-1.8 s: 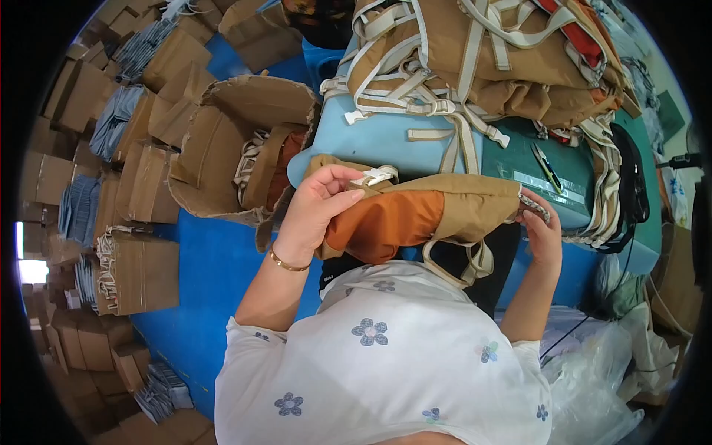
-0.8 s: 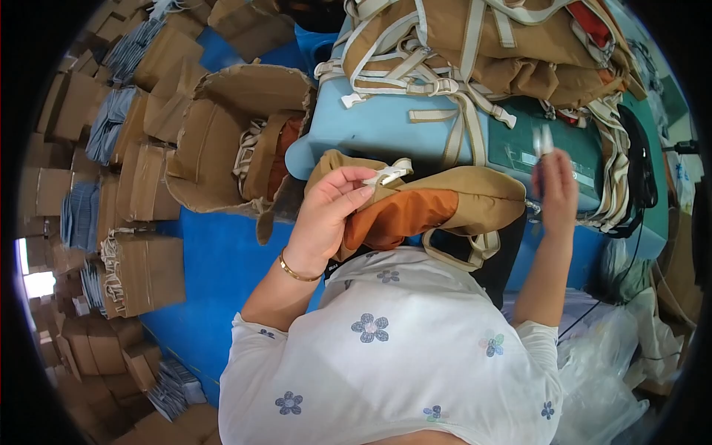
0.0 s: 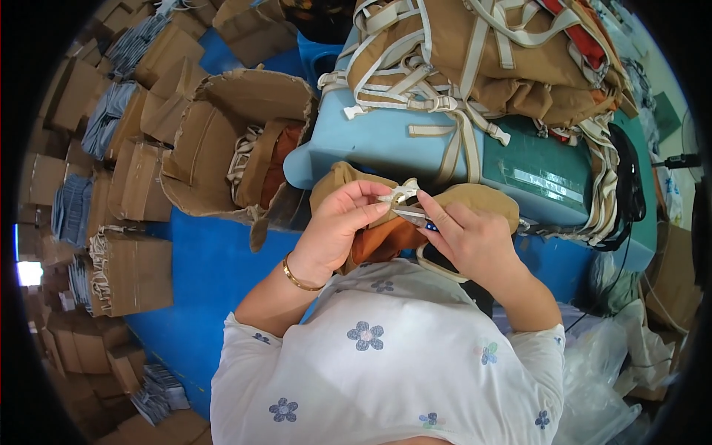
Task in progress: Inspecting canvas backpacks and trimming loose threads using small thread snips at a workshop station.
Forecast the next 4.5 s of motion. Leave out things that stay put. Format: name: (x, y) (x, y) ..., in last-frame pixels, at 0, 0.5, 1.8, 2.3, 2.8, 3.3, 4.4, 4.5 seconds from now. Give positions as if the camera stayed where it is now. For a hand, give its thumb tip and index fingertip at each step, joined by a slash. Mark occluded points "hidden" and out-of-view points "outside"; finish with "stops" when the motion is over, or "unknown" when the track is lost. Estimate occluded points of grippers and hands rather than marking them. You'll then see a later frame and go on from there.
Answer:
tan and orange canvas backpack: (403, 229) (406, 229) (408, 230) (409, 231) (408, 234) (419, 228) (366, 205) (372, 205)
thread snips with blue and green handles: (421, 219) (429, 220) (430, 223) (431, 223) (431, 227) (438, 216) (552, 152) (552, 152)
left hand: (381, 204)/(388, 192) (384, 203)/(390, 190) (388, 206)/(394, 195) (388, 207)/(395, 193) (391, 210)/(396, 198) (386, 221)/(383, 200) (271, 196)/(264, 179) (356, 225)/(352, 193)
right hand: (428, 234)/(424, 197) (435, 232)/(434, 196) (435, 237)/(433, 201) (437, 235)/(433, 199) (439, 240)/(433, 205) (445, 233)/(441, 198) (452, 192)/(433, 181) (442, 198)/(421, 186)

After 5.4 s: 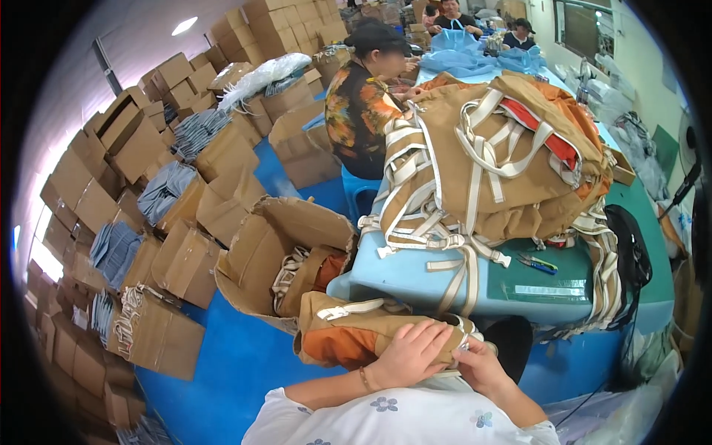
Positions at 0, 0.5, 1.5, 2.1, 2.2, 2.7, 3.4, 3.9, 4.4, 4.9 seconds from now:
tan and orange canvas backpack: (373, 336) (369, 332) (365, 329) (372, 319) (374, 316) (372, 320) (387, 307) (399, 324) (407, 326) (411, 325)
left hand: (444, 365)/(450, 329) (429, 367)/(432, 329) (426, 342)/(424, 327) (434, 316)/(435, 290) (437, 326)/(439, 294) (431, 333)/(439, 314) (334, 241)/(352, 238) (453, 386)/(467, 369) (349, 278)/(344, 276) (386, 299)/(392, 287)
right hand: (454, 353)/(449, 341) (437, 344)/(424, 345) (429, 358)/(423, 336) (462, 295)/(453, 297) (445, 310)/(448, 305) (448, 321)/(449, 318) (458, 324)/(470, 307) (479, 331)/(512, 312) (480, 311)/(491, 311) (444, 307)/(448, 283)

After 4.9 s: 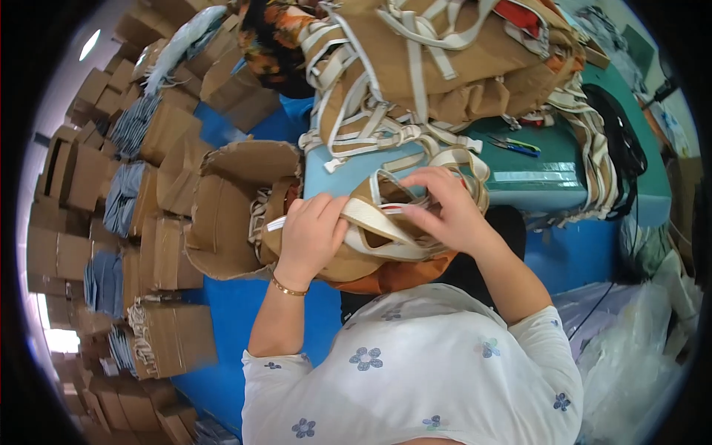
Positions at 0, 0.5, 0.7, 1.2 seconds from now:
tan and orange canvas backpack: (378, 243) (389, 237) (393, 236) (379, 237)
left hand: (343, 218)/(345, 203) (333, 203)/(332, 196) (346, 211)/(340, 214) (323, 210)/(332, 214)
right hand: (412, 212)/(409, 183) (489, 288)/(497, 246) (505, 186)/(516, 147) (387, 262)/(394, 238)

